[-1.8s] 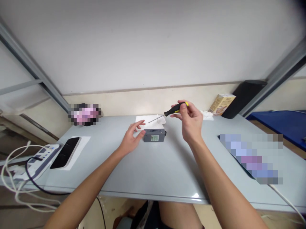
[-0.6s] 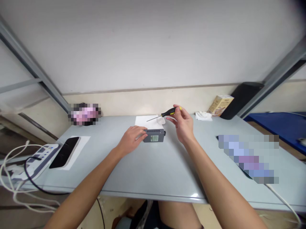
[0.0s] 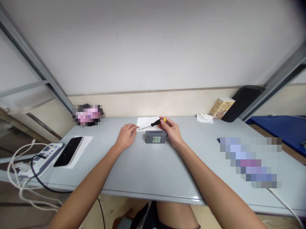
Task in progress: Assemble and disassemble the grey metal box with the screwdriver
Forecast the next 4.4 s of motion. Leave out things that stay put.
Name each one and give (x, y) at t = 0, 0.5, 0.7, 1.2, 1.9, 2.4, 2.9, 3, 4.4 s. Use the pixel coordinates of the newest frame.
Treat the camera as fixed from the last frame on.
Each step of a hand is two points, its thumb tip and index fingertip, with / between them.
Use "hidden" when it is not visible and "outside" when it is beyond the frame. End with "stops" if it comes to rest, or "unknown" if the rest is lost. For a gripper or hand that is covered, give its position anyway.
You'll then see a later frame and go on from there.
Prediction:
black and yellow screwdriver: (155, 123) (156, 122) (156, 122) (156, 121) (174, 117) (180, 119) (177, 119) (177, 118) (160, 121)
left hand: (136, 130)/(140, 128) (139, 131)/(140, 128) (140, 131)/(140, 129) (139, 129)/(140, 129) (156, 131)/(157, 130) (164, 135)/(166, 131) (163, 135)/(165, 134) (163, 135)/(165, 134) (141, 124)/(143, 125)
right hand: (161, 120)/(159, 118) (163, 118)/(162, 116) (163, 118)/(161, 116) (163, 117)/(161, 114) (184, 107)/(179, 106) (188, 105)/(184, 106) (183, 110)/(177, 107) (182, 110)/(178, 108) (169, 115)/(165, 117)

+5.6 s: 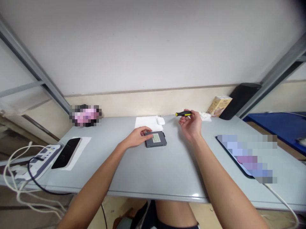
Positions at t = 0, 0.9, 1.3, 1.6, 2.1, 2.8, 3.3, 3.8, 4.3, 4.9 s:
black and yellow screwdriver: (181, 114) (179, 115) (169, 118) (167, 119) (165, 119) (171, 117) (160, 122) (152, 125) (171, 116) (177, 119)
grey metal box with circuit board: (155, 139) (156, 133) stops
left hand: (153, 138)/(153, 133) (150, 129)/(145, 138) (144, 122)/(148, 129) (145, 123)/(148, 125) (146, 125)/(149, 125) (147, 127)/(151, 127) (137, 120)/(141, 122) (133, 125)/(137, 125) (147, 126)/(151, 124) (153, 134)/(158, 130)
right hand: (191, 110)/(185, 111) (189, 110)/(184, 111) (179, 112)/(174, 113) (176, 112)/(172, 113) (174, 112)/(170, 114) (179, 112)/(176, 113) (168, 116)/(165, 118) (159, 121)/(156, 121) (179, 112)/(175, 113) (184, 112)/(180, 116)

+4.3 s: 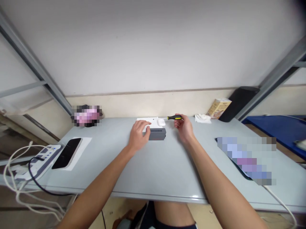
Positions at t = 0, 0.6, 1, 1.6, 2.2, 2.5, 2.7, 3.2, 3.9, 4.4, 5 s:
black and yellow screwdriver: (172, 118) (177, 120) (176, 121) (176, 122) (176, 122) (176, 122) (177, 122) (178, 121) (178, 128) (171, 134) (169, 136)
left hand: (148, 127)/(152, 125) (154, 134)/(159, 131) (154, 134)/(159, 130) (155, 135)/(162, 129) (155, 135)/(163, 130) (155, 135)/(164, 130) (154, 136)/(160, 129) (150, 132)/(152, 132) (148, 148)/(156, 135) (147, 153)/(150, 152) (143, 152)/(147, 155)
right hand: (180, 114)/(176, 115) (184, 113)/(180, 117) (183, 114)/(179, 118) (183, 115)/(180, 118) (183, 114)/(181, 119) (184, 115)/(180, 119) (184, 114)/(182, 119) (185, 115)/(182, 118) (183, 112)/(179, 121) (172, 123)/(171, 133) (171, 124)/(171, 134)

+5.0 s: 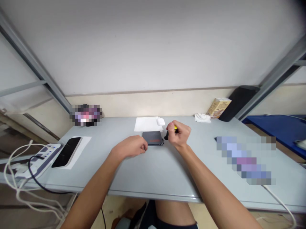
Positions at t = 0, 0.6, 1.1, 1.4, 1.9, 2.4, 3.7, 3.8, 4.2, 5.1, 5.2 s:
black and yellow screwdriver: (168, 135) (168, 134) (167, 136) (168, 136) (170, 134) (172, 129) (168, 124) (168, 124) (167, 124) (167, 126) (168, 127)
grey metal box with circuit board: (153, 138) (153, 138) (153, 138) (153, 138) (153, 138) (153, 138) (153, 138) (153, 138) (153, 138) (151, 141) (151, 144)
left hand: (142, 152)/(146, 154) (143, 153)/(145, 156) (149, 153)/(150, 154) (139, 125)/(139, 126) (138, 126)/(139, 128) (147, 130)/(150, 131) (136, 126)/(138, 126) (137, 126)/(138, 126) (140, 129)/(142, 127) (148, 142)/(150, 134) (147, 142)/(151, 133)
right hand: (170, 124)/(170, 133) (170, 124)/(169, 133) (170, 125)/(169, 134) (171, 124)/(170, 134) (174, 122)/(171, 131) (178, 118)/(173, 125) (177, 116)/(171, 120) (176, 116)/(171, 120) (177, 116)/(171, 120) (176, 116)/(172, 123) (175, 117)/(172, 123)

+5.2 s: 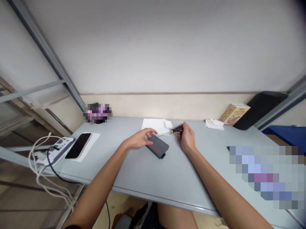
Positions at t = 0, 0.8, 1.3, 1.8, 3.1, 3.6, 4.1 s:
black and yellow screwdriver: (175, 130) (176, 136) (176, 147) (181, 145) (170, 139) (173, 139) (173, 137)
grey metal box with circuit board: (157, 146) (151, 147) (150, 146) (148, 148) (152, 147) stops
left hand: (152, 144)/(157, 135) (156, 139)/(158, 138) (153, 139)/(157, 139) (147, 142)/(152, 140) (146, 141)/(149, 135) (154, 131)/(157, 133) (147, 125)/(149, 127)
right hand: (184, 120)/(180, 127) (185, 125)/(180, 131) (185, 136)/(181, 142) (195, 139)/(188, 141) (176, 143)/(174, 136) (180, 141)/(178, 135) (181, 139)/(178, 135)

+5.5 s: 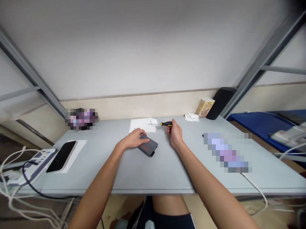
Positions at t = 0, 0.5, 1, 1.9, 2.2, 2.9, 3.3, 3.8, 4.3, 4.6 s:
black and yellow screwdriver: (164, 124) (153, 128) (159, 125) (153, 128) (156, 127) (157, 128) (160, 130) (169, 129) (171, 127) (164, 127)
grey metal box with circuit board: (147, 146) (153, 144) (154, 145) (152, 143) (152, 143) (149, 144) (143, 144) (144, 143) (144, 139) (146, 141)
grey metal cover with red lettering: hidden hidden hidden (153, 143) (154, 142) (160, 141) (162, 141) (171, 139) stops
left hand: (149, 139)/(146, 138) (149, 133)/(148, 137) (157, 153)/(160, 141) (146, 142)/(149, 136) (146, 142)/(147, 136) (142, 144)/(144, 138) (137, 140)/(140, 138) (149, 151)/(150, 140) (148, 146)/(149, 135) (150, 149)/(151, 137)
right hand: (174, 117)/(167, 122) (164, 121)/(158, 126) (168, 120)/(163, 124) (161, 118)/(157, 125) (164, 117)/(160, 124) (163, 118)/(160, 125) (166, 118)/(164, 126) (174, 119)/(171, 124) (179, 117)/(175, 123) (170, 118)/(168, 123)

